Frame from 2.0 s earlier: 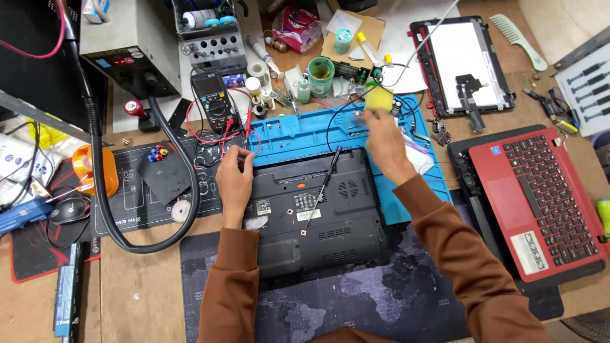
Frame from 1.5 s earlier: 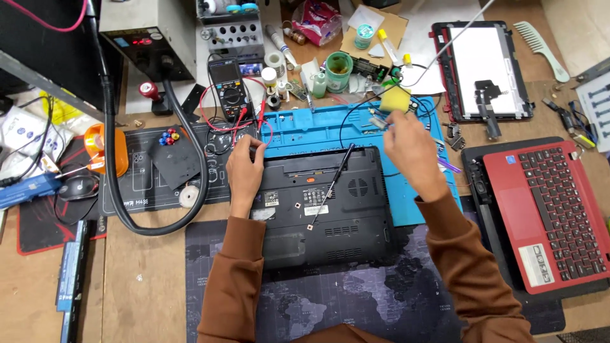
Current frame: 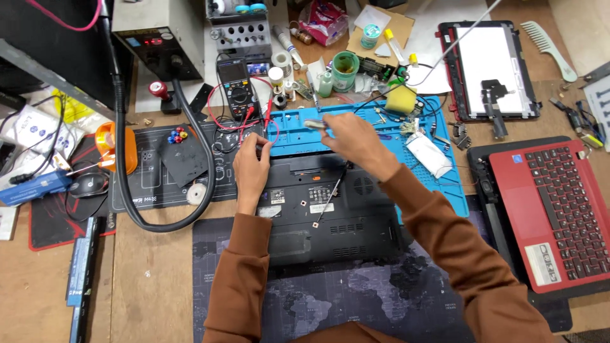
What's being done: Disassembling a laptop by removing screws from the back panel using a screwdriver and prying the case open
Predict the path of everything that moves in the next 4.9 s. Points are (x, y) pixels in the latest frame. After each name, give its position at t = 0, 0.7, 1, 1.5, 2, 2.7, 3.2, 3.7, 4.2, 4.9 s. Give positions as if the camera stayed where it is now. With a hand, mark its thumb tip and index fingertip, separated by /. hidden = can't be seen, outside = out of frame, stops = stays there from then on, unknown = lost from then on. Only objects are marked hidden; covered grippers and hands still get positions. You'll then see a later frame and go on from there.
purple toothbrush: (351, 131) (445, 135) (439, 140) (427, 154) (414, 153) (426, 144) (422, 148) (406, 130) (400, 119) (395, 114)
left hand: (271, 144)/(267, 146) (309, 141)/(305, 145) (318, 145)/(314, 148) stops
right hand: (324, 135)/(331, 132) (421, 125)/(427, 127) (423, 136)/(416, 122) (411, 147)/(406, 142) (397, 150)/(393, 143) (411, 134)/(408, 126) (410, 140)/(405, 132) (399, 135)/(383, 131) (377, 117)/(371, 110) (381, 113)/(369, 111)

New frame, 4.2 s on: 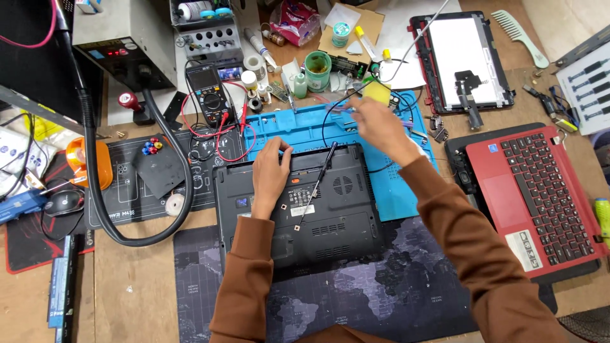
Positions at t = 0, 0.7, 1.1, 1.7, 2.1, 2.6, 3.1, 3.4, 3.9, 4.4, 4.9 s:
purple toothbrush: (376, 116) (370, 111) (345, 121) (345, 125) (350, 127) (344, 121) (344, 120) (354, 123) (344, 119) (344, 119) (372, 130)
right hand: (353, 115)/(346, 108) (357, 111)/(345, 109) (328, 121)/(324, 120) (330, 128)/(328, 132) (337, 131)/(327, 134) (330, 124)/(327, 122) (331, 121)/(325, 119) (341, 127)/(331, 128) (327, 122)/(330, 129) (332, 124)/(328, 120) (363, 131)/(353, 134)

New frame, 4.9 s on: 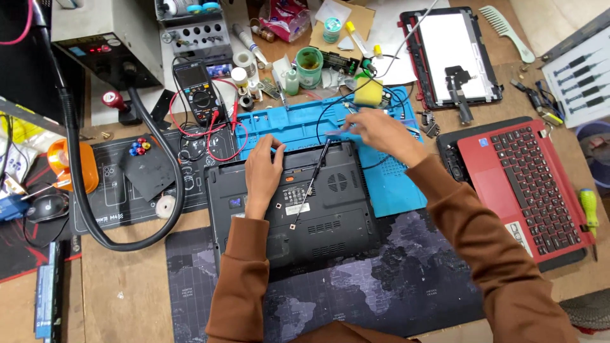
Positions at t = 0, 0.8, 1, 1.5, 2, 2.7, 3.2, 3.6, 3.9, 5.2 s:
purple toothbrush: (366, 128) (386, 174) (383, 171) stops
left hand: (283, 144)/(281, 150) (286, 145)/(281, 152) (286, 143)/(280, 154) (283, 144)/(279, 151) (290, 142)/(288, 147) (308, 107)/(312, 103) (297, 115)/(315, 114) (296, 118)/(317, 111) (282, 113)/(296, 109) (280, 114)/(290, 113)
right hand: (357, 128)/(347, 132) (378, 159)/(379, 152) (373, 155)/(376, 149) (369, 154)/(374, 151) (350, 125)/(341, 123) stops

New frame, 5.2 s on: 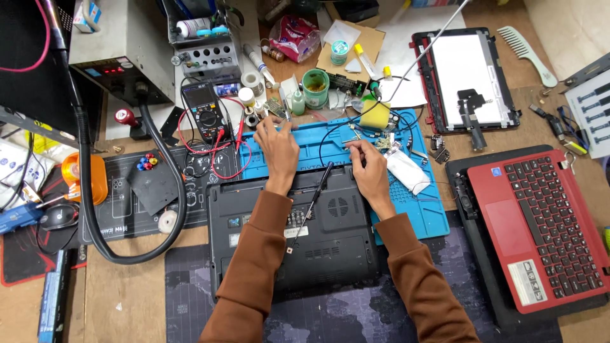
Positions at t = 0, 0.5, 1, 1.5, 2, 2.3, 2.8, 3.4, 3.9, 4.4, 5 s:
black and blue precision screwdriver: (314, 203) (314, 203) (314, 203) (314, 203) (318, 198) (317, 193) (414, 168) (396, 153) (375, 152) (369, 149) (372, 153)
left hand: (284, 134)/(294, 133) (284, 136)/(293, 138) (281, 125)/(290, 122) (293, 170)/(285, 171) (271, 175)/(274, 173) (268, 191)/(272, 186) (276, 200)/(276, 191) stops
right hand: (354, 148)/(346, 148) (355, 148)/(347, 147) (357, 148)/(348, 146) (348, 150)/(346, 147) (320, 172)/(331, 172) (312, 182)/(328, 180) (421, 159)/(430, 146) (396, 152)/(428, 140) (371, 146)/(395, 131) (369, 137)/(380, 128) (382, 137)/(392, 130)

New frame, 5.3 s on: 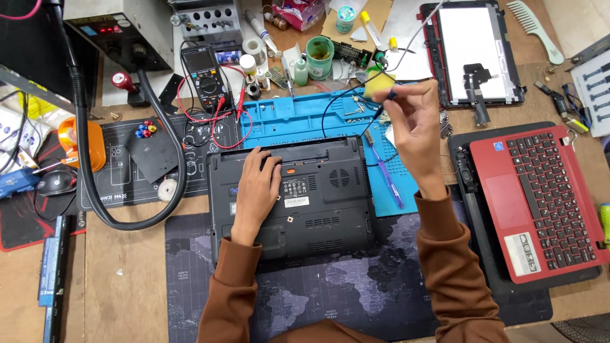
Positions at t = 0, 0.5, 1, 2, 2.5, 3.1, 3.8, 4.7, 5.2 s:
black and blue precision screwdriver: (378, 112) (374, 118) (379, 116) (381, 120) (419, 117) (411, 117) (369, 122) (330, 96) (332, 98)
left hand: (279, 167)/(278, 160) (307, 185)/(304, 157) (308, 185)/(303, 158) (305, 174)/(304, 157) (346, 164)/(343, 146) (347, 155)/(352, 151) (316, 112)/(317, 115) stops
right hand: (383, 102)/(394, 91) (375, 105)/(394, 98) (376, 105)/(398, 94) (390, 110)/(403, 101) (432, 109)/(469, 96) (434, 104)/(471, 84) (363, 124)/(361, 111) (328, 102)/(333, 103) (330, 103)/(336, 99)

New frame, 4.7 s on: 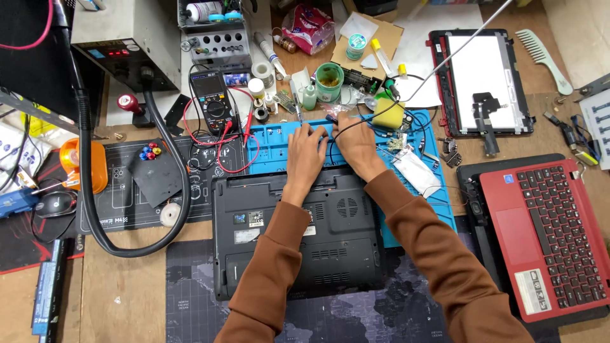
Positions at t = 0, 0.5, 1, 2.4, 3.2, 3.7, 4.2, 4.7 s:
black and blue precision screwdriver: (338, 122) (340, 124) (361, 121) (429, 172) (416, 173) (425, 173) (444, 188) (378, 249)
left hand: (326, 138)/(325, 140) (326, 138)/(325, 140) (326, 138)/(325, 139) (337, 125)/(333, 128) (344, 126)/(344, 126) (333, 127)/(332, 126) (324, 117)/(329, 118) (336, 233)/(345, 220)
right hand: (336, 128)/(341, 129) (338, 128)/(344, 124) (351, 125)/(357, 121) (421, 172)/(413, 161) (407, 171)/(395, 162) (418, 175)/(405, 158) (445, 181)/(465, 155) (383, 242)/(409, 231)

